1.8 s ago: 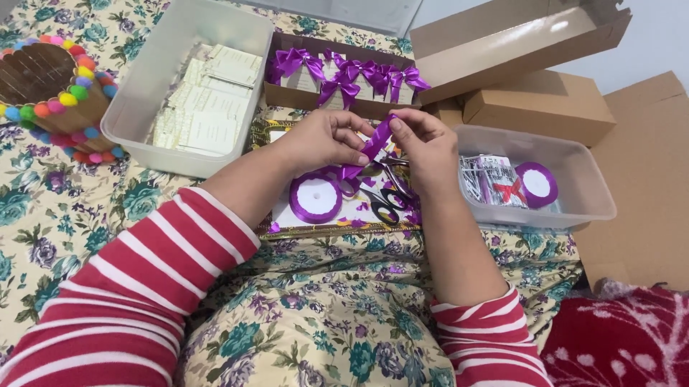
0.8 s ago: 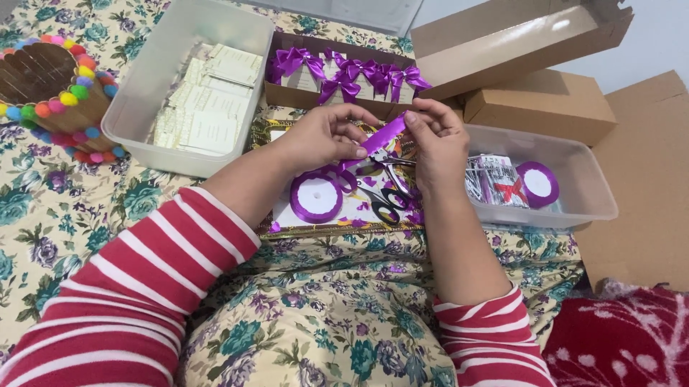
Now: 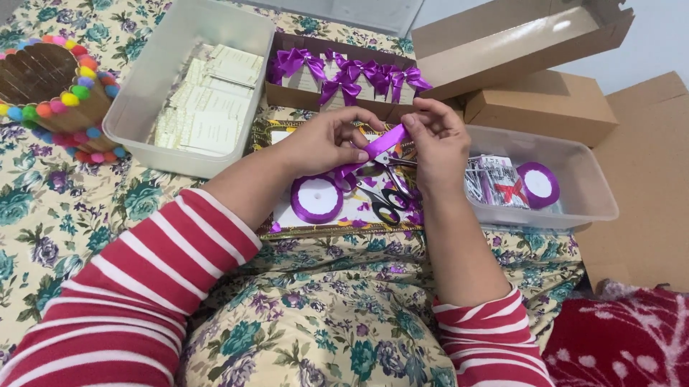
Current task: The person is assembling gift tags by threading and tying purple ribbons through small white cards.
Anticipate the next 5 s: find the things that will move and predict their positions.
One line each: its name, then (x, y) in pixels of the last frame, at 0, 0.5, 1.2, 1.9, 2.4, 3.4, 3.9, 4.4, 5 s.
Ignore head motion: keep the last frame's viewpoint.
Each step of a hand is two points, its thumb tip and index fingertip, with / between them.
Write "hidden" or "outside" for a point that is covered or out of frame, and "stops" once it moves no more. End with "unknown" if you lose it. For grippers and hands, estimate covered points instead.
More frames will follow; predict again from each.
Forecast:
purple satin ribbon piece: (384, 141) (376, 152) (371, 130) (365, 124) (370, 132) (369, 171) (370, 169) (359, 121) (371, 133)
black-handled scissors: (379, 201) (379, 201) (375, 192) (435, 167) (432, 171) (416, 186) (446, 171) (373, 195) (368, 198)
left hand: (366, 160)/(382, 128) (362, 170)/(390, 145) (363, 152)/(382, 114) (354, 144)/(374, 104) (358, 154)/(382, 115) (352, 184)/(382, 163) (350, 181)/(376, 162) (358, 129)/(368, 85) (361, 142)/(367, 73)
right hand: (408, 115)/(419, 99) (395, 122)/(409, 109) (392, 212)/(387, 192) (462, 187)/(414, 170) (464, 193)/(406, 180) (439, 205)/(405, 189) (434, 195)/(425, 173) (379, 217)/(382, 201) (388, 132)/(384, 122)

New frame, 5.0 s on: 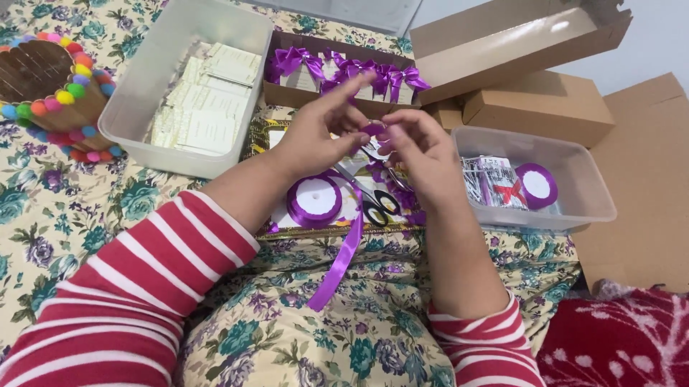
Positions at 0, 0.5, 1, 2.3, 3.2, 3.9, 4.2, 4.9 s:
purple satin ribbon piece: (374, 132) (356, 152) (370, 146) (363, 145) (366, 152) (375, 151) (372, 148) (367, 138)
left hand: (363, 142)/(370, 72) (357, 142)/(366, 136) (362, 140)/(367, 138) (362, 134)/(366, 117) (361, 146)/(368, 140) (366, 153)/(373, 148) (367, 155)/(372, 143) (361, 142)/(365, 138)
right hand: (390, 131)/(386, 121) (369, 142)/(372, 129) (369, 140)/(375, 130) (369, 154)/(380, 111) (377, 155)/(383, 111) (384, 151)/(399, 105) (386, 150)/(404, 108) (371, 149)/(378, 127)

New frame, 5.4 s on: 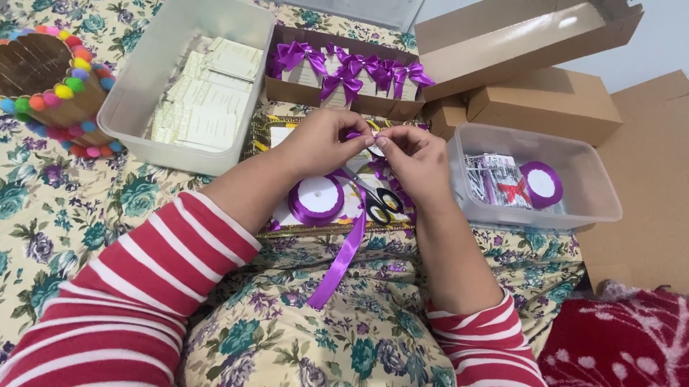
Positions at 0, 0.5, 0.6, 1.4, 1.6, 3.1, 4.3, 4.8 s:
purple satin ribbon piece: (361, 137) (349, 116) (352, 117) (364, 132) (354, 130) (345, 128) (346, 135) (346, 135)
black-handled scissors: (372, 198) (372, 198) (364, 190) (390, 176) (393, 172) (381, 176) stops
left hand: (364, 142)/(367, 142) (350, 121)/(351, 123) (352, 124)/(353, 125) (355, 133)/(356, 135) (356, 133)/(350, 135) (362, 138)/(351, 135) (362, 147)/(356, 143) (362, 147)/(355, 145)
right hand: (383, 143)/(380, 136) (371, 194)/(366, 185) (373, 199)/(368, 180) (395, 203)/(402, 175) (396, 197)/(400, 154) (373, 197)/(376, 187) stops

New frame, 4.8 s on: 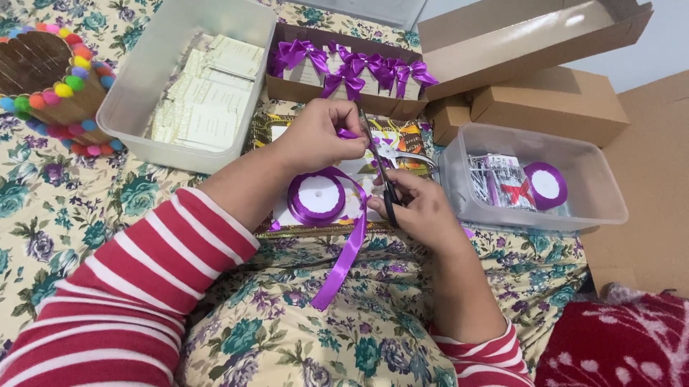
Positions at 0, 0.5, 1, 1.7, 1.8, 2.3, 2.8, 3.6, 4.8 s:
purple satin ribbon piece: (348, 134) (351, 138) (373, 123) (373, 148) (375, 145) (385, 128) (373, 142) (379, 144) (372, 135)
black-handled scissors: (383, 177) (393, 181) (378, 190) (378, 200) stops
left hand: (365, 147)/(358, 144) (365, 150)/(362, 145) (370, 130)/(379, 113) (371, 141)/(371, 136) (370, 140)/(371, 137) (371, 145)/(371, 145) (361, 144)/(367, 145) (368, 148)/(369, 143) (365, 139)/(367, 127)
right hand: (375, 203)/(379, 185) (377, 193)/(384, 181) (385, 212)/(392, 192) (376, 141)/(375, 120) (376, 146)/(374, 133) (390, 128)/(392, 120) (381, 141)/(373, 133) (383, 142)/(381, 141) (377, 146)/(384, 135)

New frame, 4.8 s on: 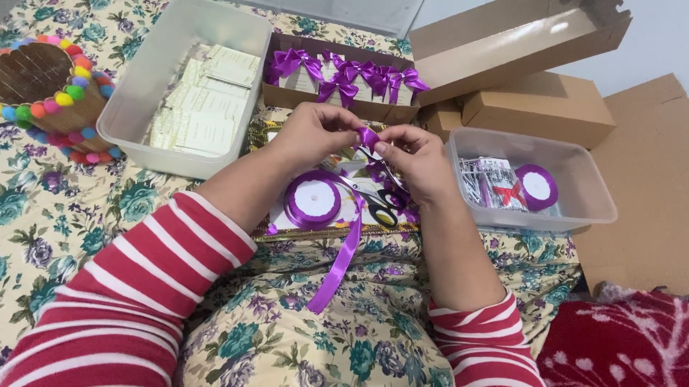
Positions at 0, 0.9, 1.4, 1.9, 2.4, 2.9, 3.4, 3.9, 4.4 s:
left hand: (360, 141)/(362, 130) (368, 147)/(362, 136) (362, 149)/(362, 137) (362, 155)/(363, 133) (360, 148)/(363, 131) stops
right hand: (372, 148)/(378, 138) (367, 145)/(378, 137) (369, 157)/(380, 129) (373, 151)/(374, 129) (375, 153)/(375, 126) (369, 145)/(370, 122) (366, 145)/(369, 128) (376, 144)/(371, 137) (371, 146)/(375, 127)

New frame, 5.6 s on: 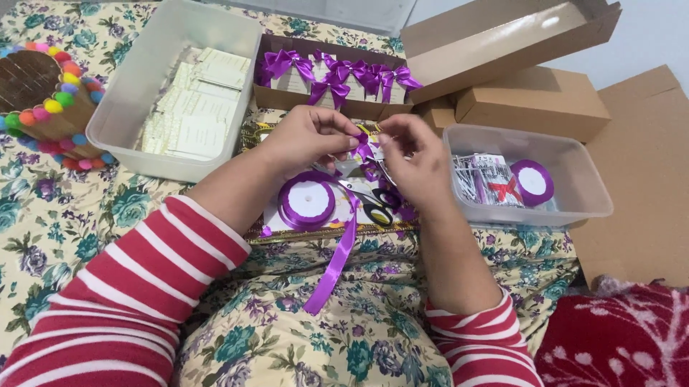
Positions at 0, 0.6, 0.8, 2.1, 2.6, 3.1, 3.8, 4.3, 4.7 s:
silver twist tie: hidden hidden hidden (358, 118) (361, 129) (357, 166) (354, 169) (360, 161) (359, 159)
right hand: (383, 139)/(384, 128) (474, 168)/(471, 170) (503, 161)/(496, 152) (359, 149)/(375, 127) (365, 144)/(373, 121) (364, 142)/(363, 128) (360, 152)/(359, 144) (372, 153)/(364, 146) (378, 158)/(367, 141)

